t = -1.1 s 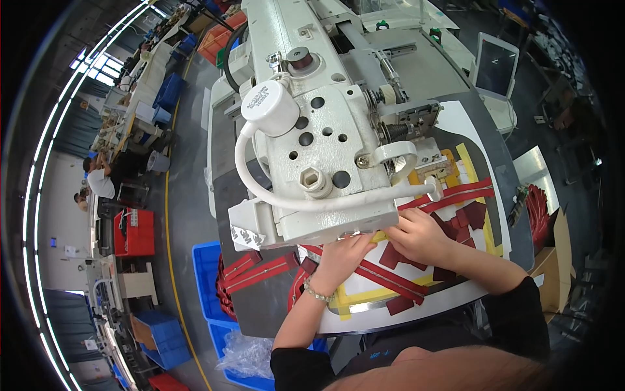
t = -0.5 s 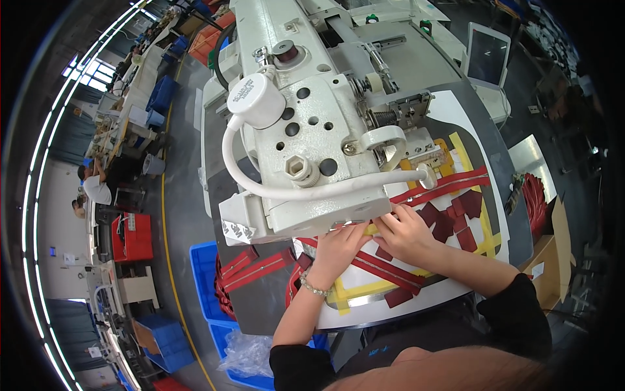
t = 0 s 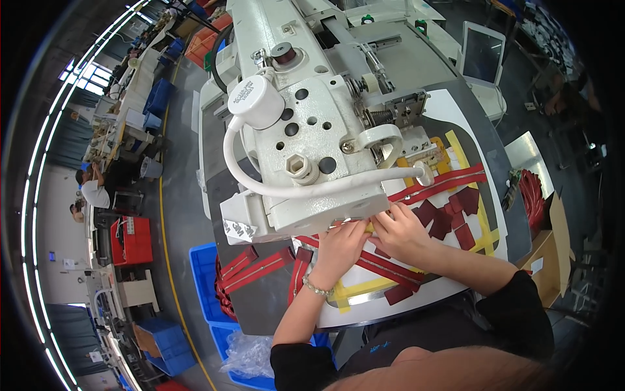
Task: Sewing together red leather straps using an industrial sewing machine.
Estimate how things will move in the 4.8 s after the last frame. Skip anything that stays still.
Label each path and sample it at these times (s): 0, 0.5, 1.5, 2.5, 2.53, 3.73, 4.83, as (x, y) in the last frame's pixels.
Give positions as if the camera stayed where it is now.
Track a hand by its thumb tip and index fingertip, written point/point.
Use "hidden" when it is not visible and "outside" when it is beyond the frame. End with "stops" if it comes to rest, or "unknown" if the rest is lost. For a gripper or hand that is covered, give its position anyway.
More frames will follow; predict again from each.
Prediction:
left hand: (366, 235)/(368, 218) (365, 235)/(357, 216) (364, 237)/(358, 216) (364, 236)/(364, 214) (364, 236)/(364, 214) (362, 236)/(362, 215) (350, 233)/(349, 213)
right hand: (375, 237)/(376, 218) (375, 238)/(375, 212) (378, 236)/(375, 212) (378, 238)/(376, 213) (378, 238)/(375, 212) (383, 239)/(381, 220) (388, 234)/(384, 220)

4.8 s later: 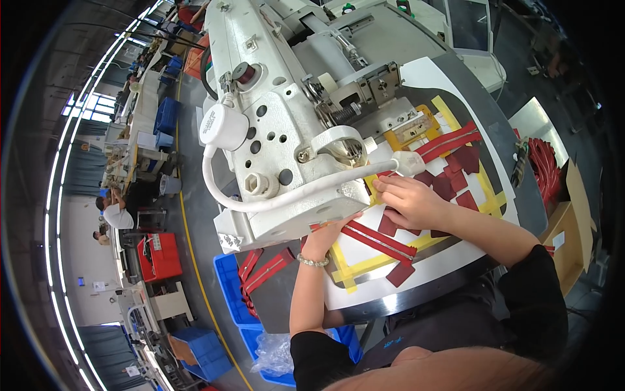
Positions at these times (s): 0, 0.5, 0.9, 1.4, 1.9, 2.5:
left hand: (355, 216)/(351, 196) (362, 219)/(351, 197) (366, 218)/(344, 193) (374, 216)/(343, 192) (362, 208)/(351, 207) (358, 208)/(354, 209)
right hand: (390, 211)/(383, 198) (390, 209)/(387, 200) (393, 207)/(388, 200) (383, 193)/(385, 179) (383, 179)/(383, 157) (377, 189)/(384, 183)

